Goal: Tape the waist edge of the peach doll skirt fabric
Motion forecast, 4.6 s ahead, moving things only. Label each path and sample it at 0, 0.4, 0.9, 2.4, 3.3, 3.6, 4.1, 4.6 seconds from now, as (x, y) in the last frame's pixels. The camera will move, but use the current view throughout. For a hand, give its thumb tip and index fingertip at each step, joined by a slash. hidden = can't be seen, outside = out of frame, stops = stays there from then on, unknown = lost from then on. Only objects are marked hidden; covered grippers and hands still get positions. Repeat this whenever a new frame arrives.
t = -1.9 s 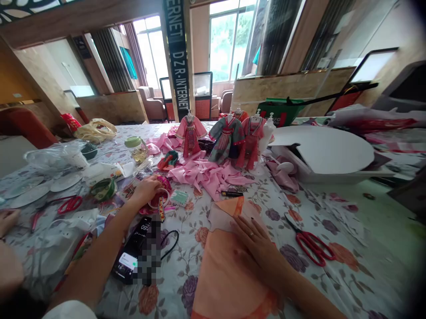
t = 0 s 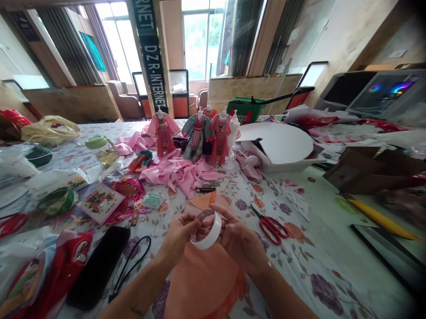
white tape roll: (206, 229) (201, 222) (215, 217) (217, 212) (205, 221) (208, 219) (207, 217) (214, 209)
left hand: (205, 220)/(204, 221) (189, 214)/(193, 204) (199, 232)/(209, 219) (200, 223)/(208, 229) (191, 227)/(197, 216) (192, 226)/(197, 214) (194, 225)/(192, 226) (195, 226)/(195, 230)
right hand: (224, 224)/(212, 206) (206, 242)/(204, 212) (210, 232)/(208, 233) (214, 231)/(206, 223) (210, 237)/(203, 238) (209, 235)/(202, 234) (209, 234)/(201, 233) (213, 226)/(209, 225)

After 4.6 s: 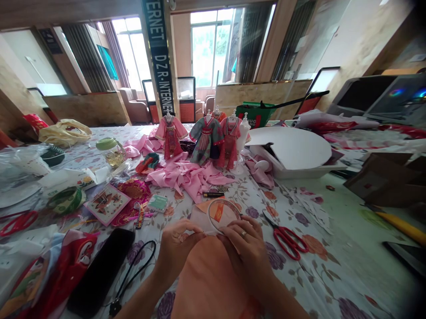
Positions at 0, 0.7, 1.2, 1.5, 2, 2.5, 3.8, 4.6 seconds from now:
white tape roll: (224, 215) (221, 225) (215, 232) (216, 231) (204, 210) (209, 208) (221, 219) (222, 221)
red-handled scissors: (286, 237) (286, 237) (286, 237) (286, 237) (284, 237) (289, 238) (223, 251) (226, 256)
left hand: (203, 232)/(203, 237) (203, 240)/(202, 243) (202, 239)/(200, 241) (203, 244)/(201, 245) (179, 215)/(178, 214) (179, 212)/(177, 210) (185, 221)/(185, 221) (185, 224)/(184, 226)
right hand: (223, 233)/(219, 232) (222, 235)/(216, 231) (231, 234)/(219, 226) (232, 235)/(222, 227) (286, 240)/(286, 239) (291, 235)/(281, 233) (223, 252)/(216, 257) (219, 255)/(229, 267)

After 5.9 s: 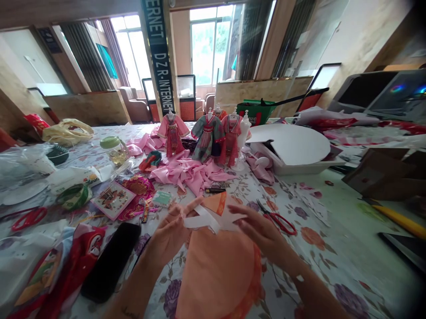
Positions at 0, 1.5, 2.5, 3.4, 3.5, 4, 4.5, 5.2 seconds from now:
white tape roll: (208, 217) (163, 195) stops
red-handled scissors: (278, 220) (278, 220) (271, 217) (216, 238) (213, 244) (215, 254) stops
cut strip of white tape: (196, 222) (211, 210) (188, 208) (189, 210) (188, 210) (195, 215) stops
left hand: (184, 215)/(183, 217) (201, 217)/(203, 216) (190, 211)/(187, 211) (191, 217)/(187, 212) (191, 219)/(187, 213) (198, 224)/(194, 220) (200, 226)/(196, 222) (199, 227)/(196, 222)
right hand: (237, 219)/(228, 206) (214, 210)/(216, 216) (265, 213)/(272, 217) (209, 243)/(218, 242) (207, 249)/(216, 250) (205, 257)/(218, 262) (206, 253)/(220, 260) (205, 250)/(221, 258)

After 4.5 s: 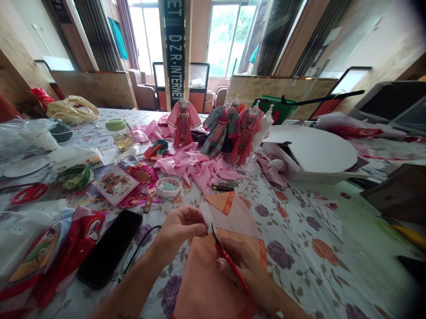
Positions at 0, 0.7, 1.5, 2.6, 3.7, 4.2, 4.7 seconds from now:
left hand: (209, 227)/(205, 222) (209, 227)/(205, 222) (208, 225)/(204, 221) (206, 218)/(205, 220) (205, 218)/(201, 214) (205, 218)/(202, 214) (200, 211)/(196, 208)
right hand: (214, 257)/(227, 264) (214, 253)/(229, 263) (212, 254)/(232, 265) (212, 257)/(230, 264) (212, 257)/(229, 265) (211, 256)/(229, 265) (221, 264)/(232, 269)

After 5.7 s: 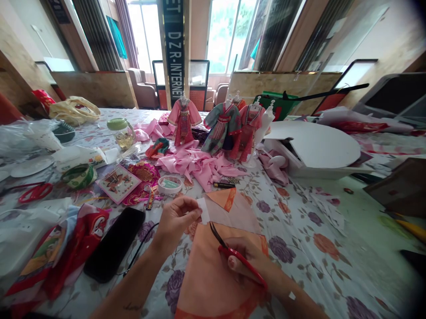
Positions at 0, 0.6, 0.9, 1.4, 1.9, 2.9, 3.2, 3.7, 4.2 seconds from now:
cut strip of white tape: (203, 210) (209, 217) (211, 220) stops
left hand: (204, 210)/(199, 207) (210, 218)/(206, 215) (213, 220)/(208, 217) (213, 220)/(208, 218) (212, 221)/(209, 218) (205, 209)/(207, 205) (208, 212)/(207, 213) (209, 212)/(206, 209) (208, 212)/(207, 214)
right hand: (225, 258)/(233, 265) (221, 251)/(232, 260) (218, 248)/(230, 257) (217, 246)/(230, 256) (216, 248)/(231, 257) stops

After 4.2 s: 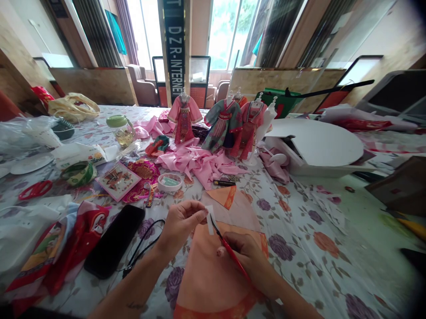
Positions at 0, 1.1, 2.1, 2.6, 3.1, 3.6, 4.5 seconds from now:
cut strip of white tape: (210, 220) (204, 213) (210, 224) (214, 229) stops
left hand: (208, 210)/(207, 212) (202, 204)/(201, 205) (210, 214)/(208, 215) (213, 217)/(211, 218) (215, 217)/(212, 217) (210, 219)/(209, 217) (214, 222)/(210, 195)
right hand: (214, 247)/(234, 254) (217, 258)/(230, 262) (221, 247)/(232, 257) (218, 242)/(228, 251) (217, 243)/(230, 253) (215, 243)/(232, 254) (216, 256)/(241, 258)

